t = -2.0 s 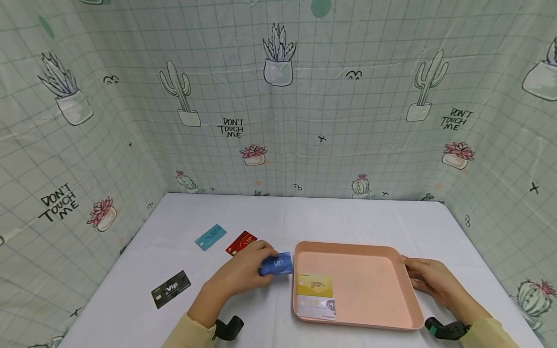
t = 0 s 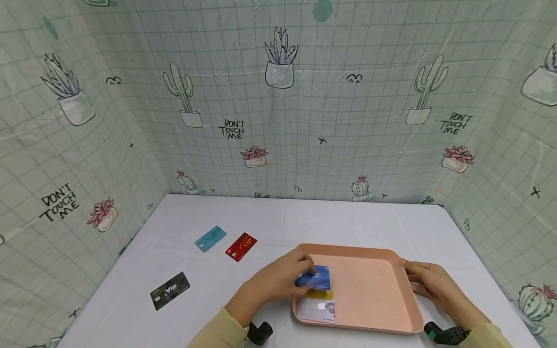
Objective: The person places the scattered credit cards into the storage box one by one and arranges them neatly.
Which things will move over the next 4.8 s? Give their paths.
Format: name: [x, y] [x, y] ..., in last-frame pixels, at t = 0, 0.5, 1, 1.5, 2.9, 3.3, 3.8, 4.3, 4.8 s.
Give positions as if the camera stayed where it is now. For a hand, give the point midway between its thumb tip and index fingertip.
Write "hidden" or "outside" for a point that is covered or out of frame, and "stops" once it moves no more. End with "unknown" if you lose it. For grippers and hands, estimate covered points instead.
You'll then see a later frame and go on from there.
dark blue VIP card: [314, 277] [318, 277] [321, 274] [320, 273] [320, 268] [322, 265] [322, 266] [325, 265] [316, 264]
left hand: [313, 280] [317, 279] [320, 277] [318, 275] [315, 271] [316, 269] [318, 267] [319, 271] [321, 301]

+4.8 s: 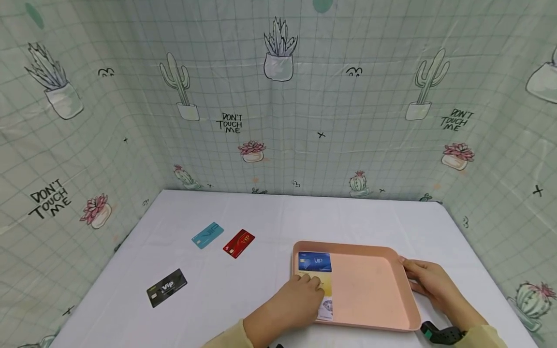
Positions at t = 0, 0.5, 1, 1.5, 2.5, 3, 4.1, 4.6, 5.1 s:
black VIP card: [166, 288] [166, 288] [166, 288] [166, 288] [182, 282] [172, 284] [176, 284] [177, 284] [185, 279]
left hand: [319, 298] [320, 295] [294, 258] [254, 254] [189, 276] [177, 286] [177, 286] [177, 285] [186, 281]

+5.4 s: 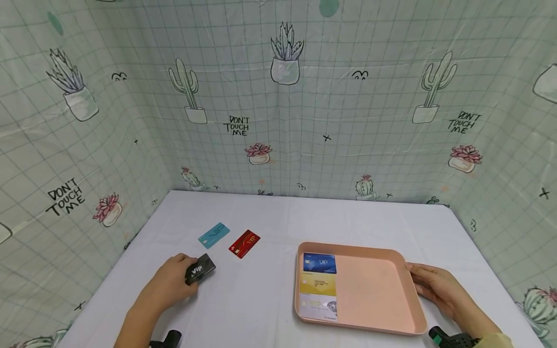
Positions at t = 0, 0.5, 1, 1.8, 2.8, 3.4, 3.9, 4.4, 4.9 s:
black VIP card: [199, 269] [216, 262] [232, 262] [268, 264] [304, 279] [324, 292] [334, 297] [348, 304] [356, 309]
left hand: [201, 272] [218, 264] [234, 263] [268, 266] [303, 281] [321, 293] [330, 298] [342, 304] [350, 308]

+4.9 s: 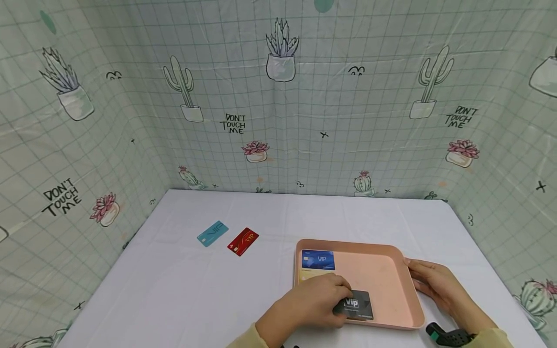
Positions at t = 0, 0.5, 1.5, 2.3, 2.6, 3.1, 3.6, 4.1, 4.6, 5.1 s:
black VIP card: [354, 304] [360, 304] [369, 306] [377, 308] [381, 311] [385, 311] stops
left hand: [349, 304] [355, 305] [363, 306] [372, 308] [377, 309] [380, 310] [382, 309] [385, 313] [385, 312] [381, 309]

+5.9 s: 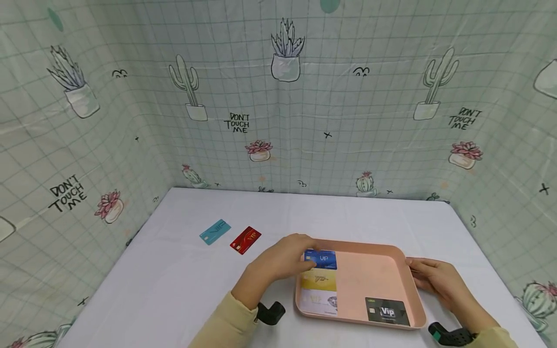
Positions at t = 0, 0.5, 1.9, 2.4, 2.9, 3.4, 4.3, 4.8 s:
red VIP card: [245, 240] [245, 240] [251, 236] [251, 238] [251, 238] [251, 238] [258, 235] [268, 238]
left hand: [320, 257] [293, 253] [253, 240] [247, 243] [248, 245] [250, 243] [257, 240] [267, 243]

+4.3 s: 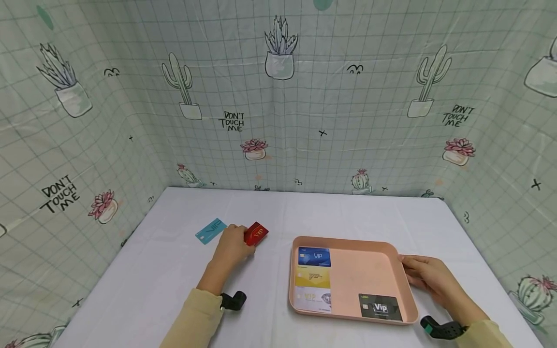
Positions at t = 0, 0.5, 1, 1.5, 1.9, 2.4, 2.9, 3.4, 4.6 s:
red VIP card: [254, 234] [264, 236] [280, 238] [294, 244] [303, 250] [310, 254] [317, 255] [328, 259] [357, 277]
left hand: [253, 239] [263, 241] [279, 244] [292, 249] [300, 254] [306, 256] [312, 260] [322, 262] [350, 279]

